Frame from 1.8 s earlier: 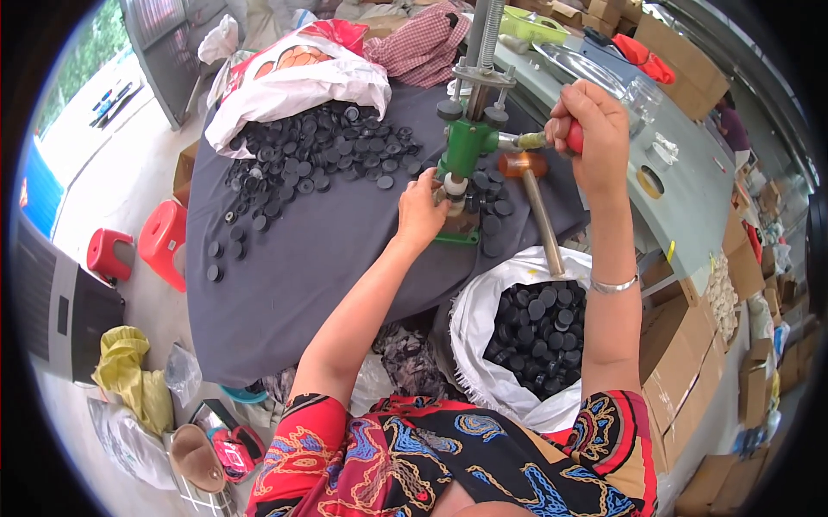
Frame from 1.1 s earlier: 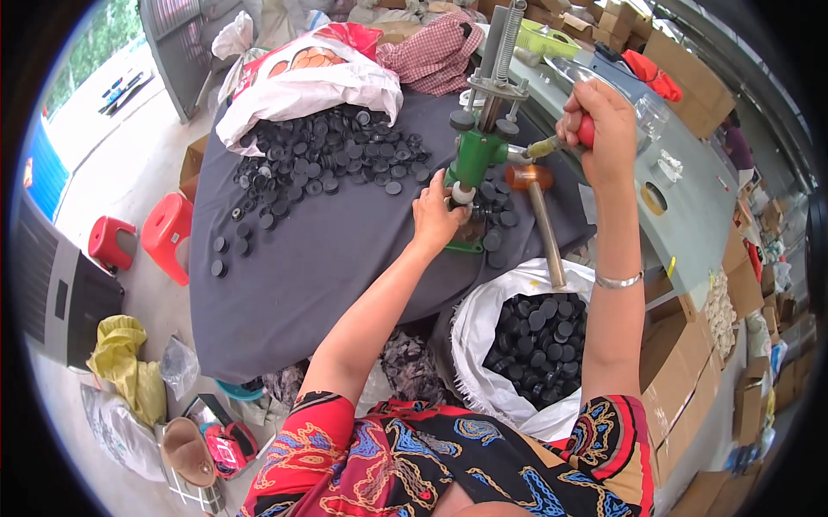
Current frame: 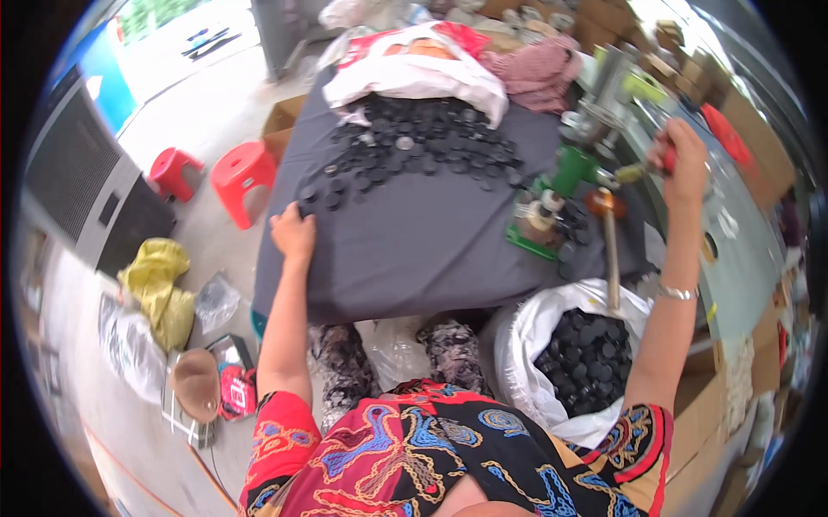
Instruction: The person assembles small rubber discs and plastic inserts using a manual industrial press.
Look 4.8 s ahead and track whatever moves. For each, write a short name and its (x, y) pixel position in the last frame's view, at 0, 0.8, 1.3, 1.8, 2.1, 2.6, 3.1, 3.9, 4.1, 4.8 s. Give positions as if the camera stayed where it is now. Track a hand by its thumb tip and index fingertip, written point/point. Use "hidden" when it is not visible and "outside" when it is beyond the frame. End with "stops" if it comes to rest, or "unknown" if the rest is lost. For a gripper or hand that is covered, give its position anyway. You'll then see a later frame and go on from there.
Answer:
press lever with red grip: (646, 165) (649, 165) (634, 197) (620, 213) (648, 174) (648, 166) (647, 166) (618, 220) (636, 190) (649, 164)
black rubber disc: (305, 208) (539, 203) (539, 205) hidden hidden hidden hidden hidden hidden hidden
black rubber disc: (361, 184) (361, 184) (361, 184) (360, 182) (372, 198) (469, 204) (539, 205) hidden hidden hidden
black rubber disc: (378, 174) (378, 174) (378, 174) (378, 174) (378, 174) (378, 174) (378, 174) (376, 176) (375, 176) (479, 199)
left hand: (310, 218)/(293, 203) (535, 219)/(528, 177) (543, 222)/(531, 175) (386, 191)/(374, 172) (392, 213)/(384, 195) (466, 217)/(461, 184) (541, 220)/(536, 179) (410, 191)/(401, 168) (392, 193)/(381, 174) (476, 213)/(471, 182)
right hand: (671, 120)/(665, 134) (671, 116)/(662, 134) (654, 185)/(643, 203) (630, 222)/(624, 237) (672, 129)/(664, 147) (670, 114)/(663, 131) (672, 120)/(663, 139) (622, 233)/(618, 247) (658, 165)/(648, 183) (672, 111)/(664, 129)

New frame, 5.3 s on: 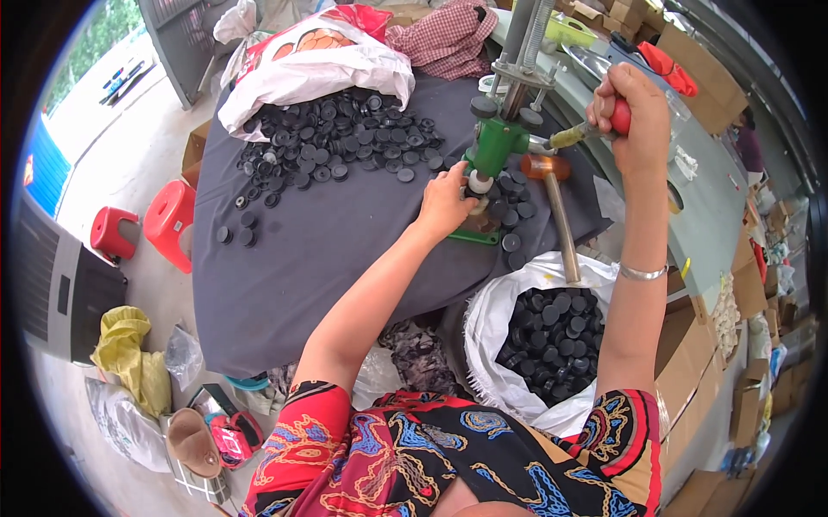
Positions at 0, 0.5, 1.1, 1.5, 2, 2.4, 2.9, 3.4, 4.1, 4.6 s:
press lever with red grip: (589, 129) (548, 207) (586, 143) (584, 123) (581, 120) (585, 126) (547, 211) (574, 150) (586, 123) (585, 129)
black rubber disc: (246, 235) (246, 235) (276, 240) (293, 237) (443, 196) (465, 190) hidden hidden hidden hidden
black rubber disc: (248, 218) (248, 218) (248, 218) (248, 218) (248, 218) (248, 218) (248, 218) (244, 220) (423, 200) (466, 190)
left hand: (472, 202)/(463, 162) (407, 214)/(394, 179) (296, 247)/(280, 230) (300, 245)/(287, 227) (445, 210)/(435, 169) (476, 202)/(459, 155) (415, 214)/(397, 173) (265, 229)/(253, 213) (425, 213)/(417, 177) (472, 202)/(463, 159)
right hand: (613, 69)/(604, 92) (535, 255)/(540, 260) (612, 89)/(604, 110) (603, 53)/(597, 76) (606, 50)/(598, 73) (610, 63)/(602, 86) (535, 251)/(537, 256) (603, 108)/(594, 130) (609, 57)/(602, 79) (611, 70)/(601, 94)

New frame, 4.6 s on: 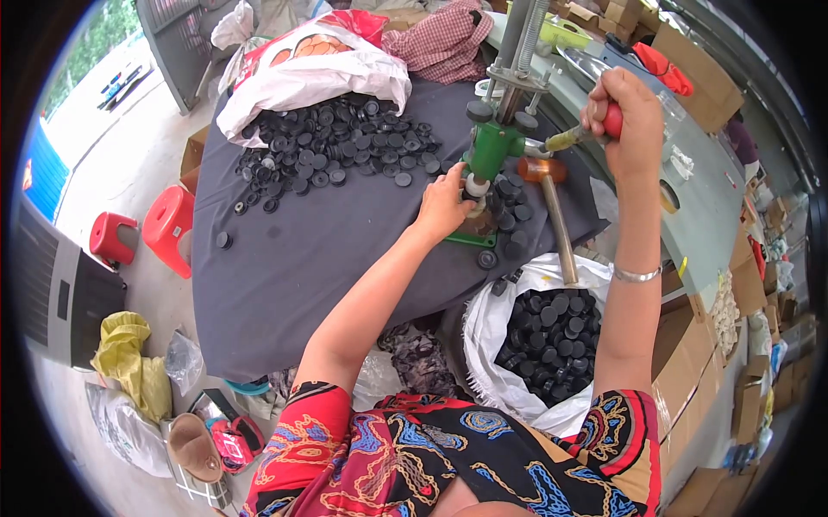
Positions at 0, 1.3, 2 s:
black rubber disc: (222, 239) (250, 222) (299, 211)
left hand: (472, 206)/(462, 163) (257, 229)/(242, 215) (317, 213)/(299, 189)

